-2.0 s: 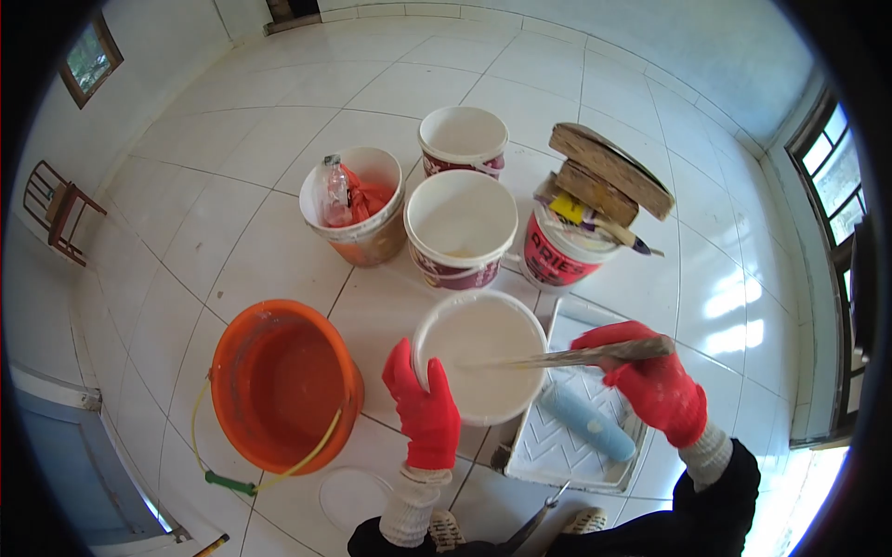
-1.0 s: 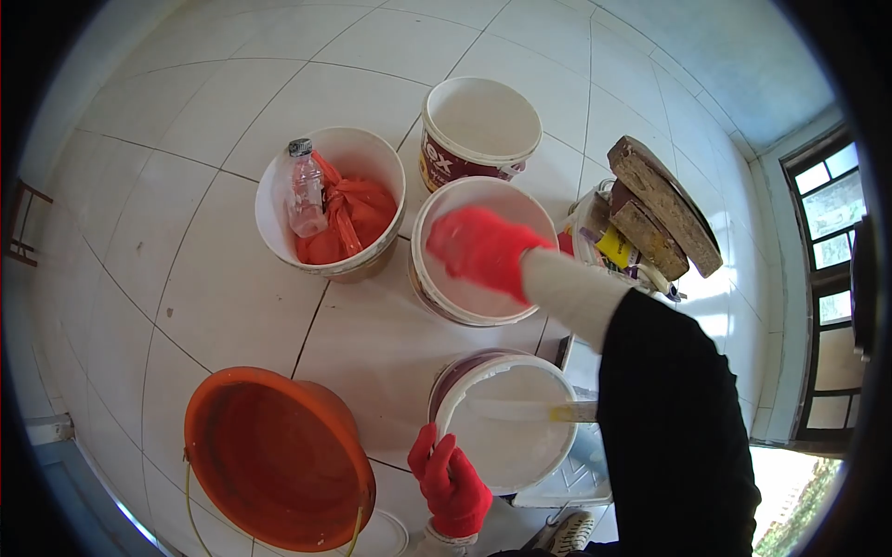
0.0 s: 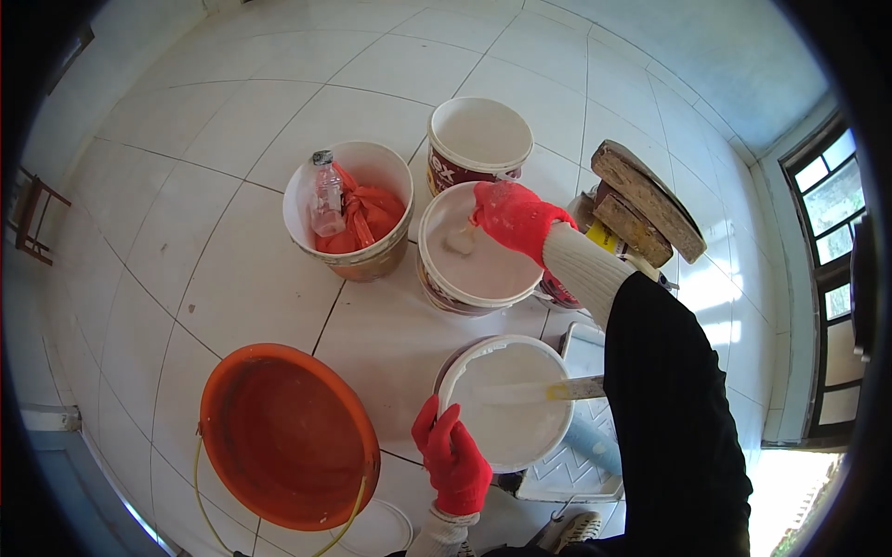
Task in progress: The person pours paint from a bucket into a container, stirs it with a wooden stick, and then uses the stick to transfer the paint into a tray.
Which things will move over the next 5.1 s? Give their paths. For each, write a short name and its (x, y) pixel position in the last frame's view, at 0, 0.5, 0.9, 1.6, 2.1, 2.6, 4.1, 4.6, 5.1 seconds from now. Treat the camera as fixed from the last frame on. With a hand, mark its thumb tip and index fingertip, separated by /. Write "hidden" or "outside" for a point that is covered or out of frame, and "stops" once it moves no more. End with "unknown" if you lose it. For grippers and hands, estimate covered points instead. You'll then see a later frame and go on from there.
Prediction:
flat wooden stirring stick: (569, 390) (569, 390) (569, 390) (569, 390) (569, 390) (569, 390) (591, 385) (594, 370) (587, 385)
small paintbrush with red-tipped handle: (468, 231) (513, 270) (473, 230) (470, 258) (475, 233) (474, 252) (489, 252) stops
left hand: (456, 424)/(457, 407) (457, 424)/(457, 410) (459, 423)/(459, 411) (459, 421)/(459, 410) (459, 424)/(462, 413) (458, 422)/(464, 413) (457, 425)/(439, 401) (459, 424)/(430, 397) (453, 419)/(428, 394)
right hand: (478, 210)/(482, 204) (523, 238)/(522, 246) (488, 212)/(487, 213) (478, 230)/(480, 227) (505, 248)/(484, 235) (504, 221)/(487, 212) (640, 398)/(617, 369) (643, 366)/(601, 372) (603, 406)/(582, 425)

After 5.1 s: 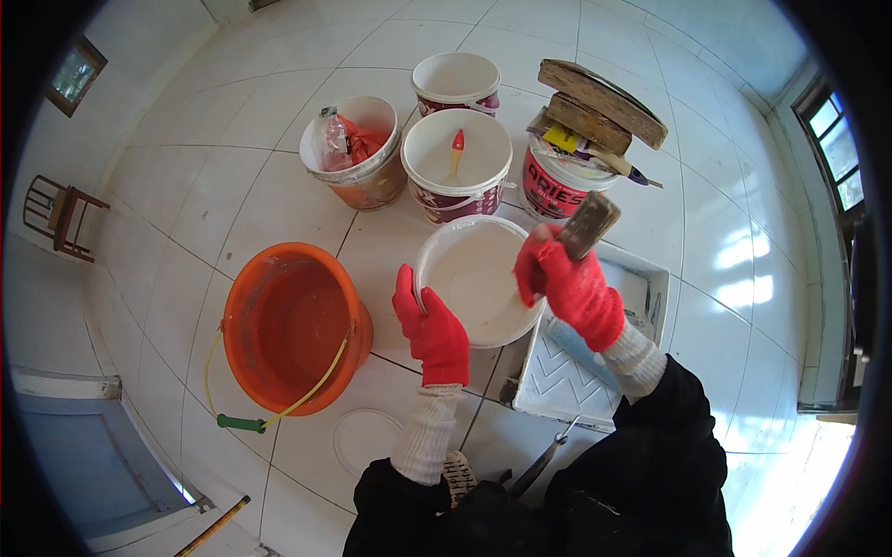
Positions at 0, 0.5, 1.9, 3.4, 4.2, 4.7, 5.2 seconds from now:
flat wooden stirring stick: (552, 253) (515, 231) (530, 226) (532, 236) (541, 266) (548, 257) (592, 272)
left hand: (425, 287)/(404, 265) (428, 288)/(408, 266) (430, 288)/(412, 267) (427, 287)/(411, 267) (428, 288)/(413, 268) (429, 289)/(408, 273) (460, 309)/(428, 264)
right hand: (532, 226)/(524, 258) (493, 198)/(481, 217) (523, 186)/(504, 219) (513, 210)/(501, 232) (515, 250)/(504, 268) (537, 224)/(521, 246) (615, 267)/(590, 257)

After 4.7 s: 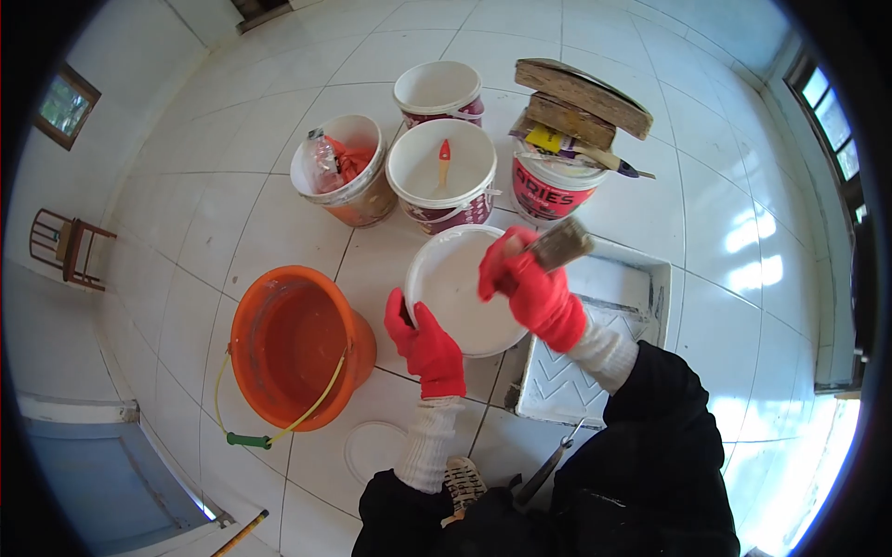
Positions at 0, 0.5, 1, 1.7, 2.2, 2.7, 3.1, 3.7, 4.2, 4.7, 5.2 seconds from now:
white paint bucket with purple label: (468, 290) (482, 289) (506, 291) (474, 300) (468, 333) (474, 302) (470, 303) hidden hidden (495, 303) (525, 297)
flat wooden stirring stick: (530, 265) (581, 276) (600, 285) (568, 291) (568, 291) (568, 291) (568, 291) hidden hidden (598, 277) (632, 296)
left hand: (420, 304)/(399, 288) (450, 322)/(416, 279) (472, 322)/(437, 272) (441, 334)/(405, 292) (436, 328)/(403, 291) (424, 290)/(410, 289) (427, 285)/(415, 286) (424, 283)/(413, 276) (418, 283)/(406, 279) (453, 283)/(433, 287) (487, 276)/(465, 279)
right hand: (512, 234)/(500, 256) (601, 269)/(576, 260) (598, 288)/(573, 276) (691, 335)/(717, 242) (652, 391)/(658, 331) (611, 320)/(625, 254) (598, 326)/(594, 324) (602, 424)/(612, 380) (707, 295)/(658, 307) (630, 283)/(615, 258) (675, 292)/(653, 277)

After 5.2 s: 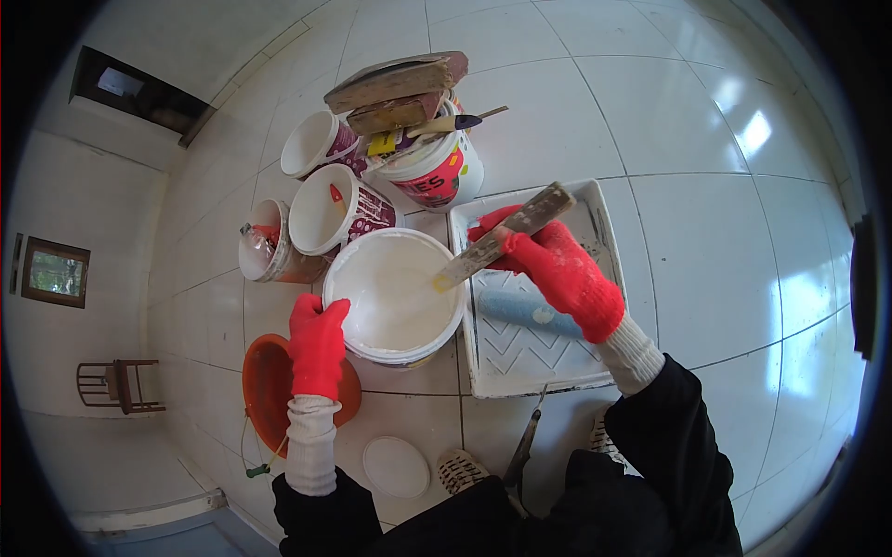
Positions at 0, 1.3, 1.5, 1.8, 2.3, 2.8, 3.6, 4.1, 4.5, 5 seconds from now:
white paint bucket with purple label: (394, 297) (444, 255) (452, 253) (460, 248) (477, 244) (480, 245) (479, 240) stops
flat wooden stirring stick: (482, 252) (578, 225) (585, 227) (571, 227) (570, 221) (565, 213) (579, 238) (600, 226) (641, 201) (689, 212)
left hand: (344, 296)/(330, 306) (400, 229)/(374, 240) (411, 223)/(384, 236) (423, 216)/(394, 228) (449, 208)/(419, 217) (454, 210)/(425, 217) (451, 199)/(424, 203) (455, 194)/(429, 200) (454, 189)/(419, 199) (455, 186)/(418, 199)
right hand: (505, 229)/(483, 225) (630, 223)/(620, 208) (635, 231)/(624, 209) (622, 223)/(611, 210) (617, 193)/(598, 189) (607, 169)/(577, 184) (655, 190)/(634, 200) (687, 190)/(671, 203) (746, 185)/(731, 191) (764, 204)/(736, 201)

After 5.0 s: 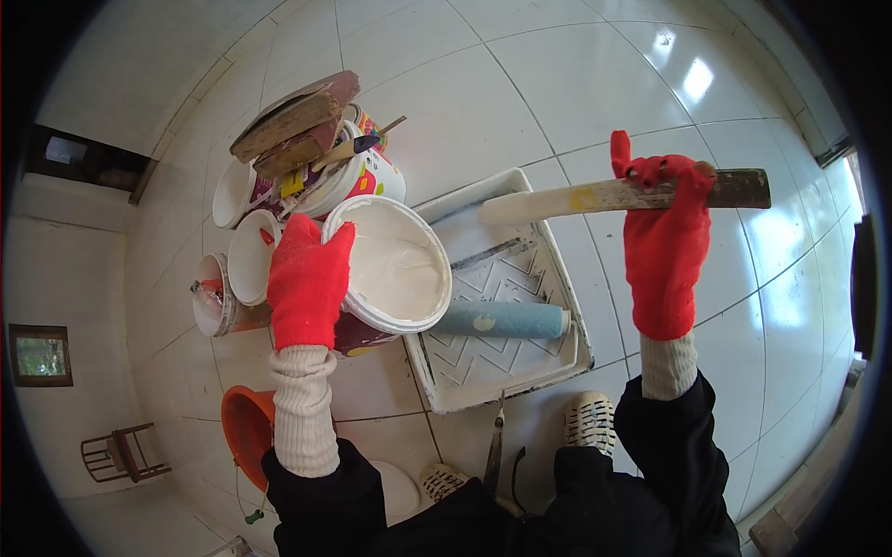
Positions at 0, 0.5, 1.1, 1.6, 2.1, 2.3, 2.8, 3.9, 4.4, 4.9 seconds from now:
flat wooden stirring stick: (610, 195) (565, 211) (568, 221) (577, 234) (581, 244) (582, 246) (582, 240) (614, 216) (619, 213) (532, 205)
right hand: (704, 167)/(668, 170) (641, 198)/(605, 217) (615, 197)/(594, 245) (608, 217)/(607, 260) (603, 236)/(604, 272) (602, 236)/(607, 275) (608, 231)/(601, 270) (710, 190)/(690, 213) (729, 186)/(707, 207) (643, 145)/(615, 184)

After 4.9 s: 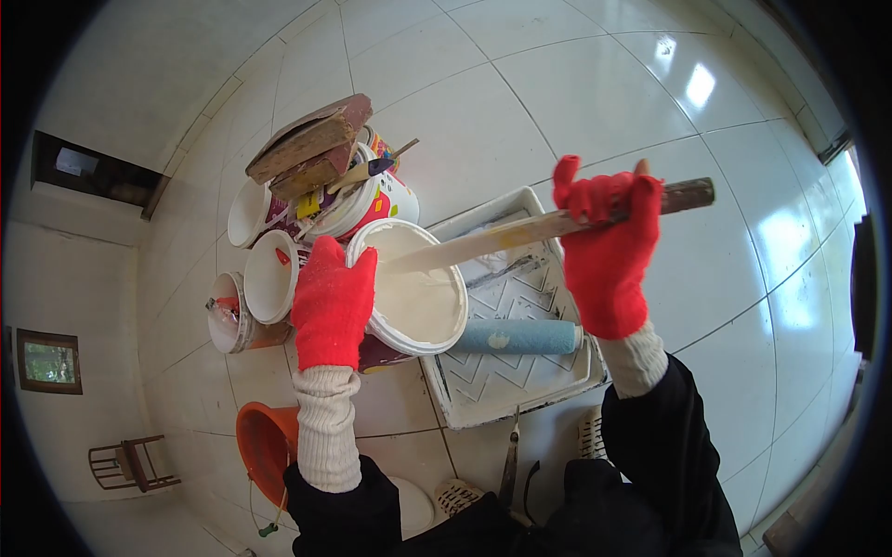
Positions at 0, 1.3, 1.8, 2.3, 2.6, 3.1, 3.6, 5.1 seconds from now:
flat wooden stirring stick: (544, 227) (510, 251) (519, 259) (535, 244) (564, 226) (614, 220) (617, 231) (608, 255)
right hand: (647, 164)/(622, 203) (547, 180)/(537, 205) (580, 187)/(561, 206) (622, 180)/(606, 197) (677, 174)/(662, 188) (733, 176)/(718, 198) (712, 185)/(686, 231) (718, 260)/(650, 261)

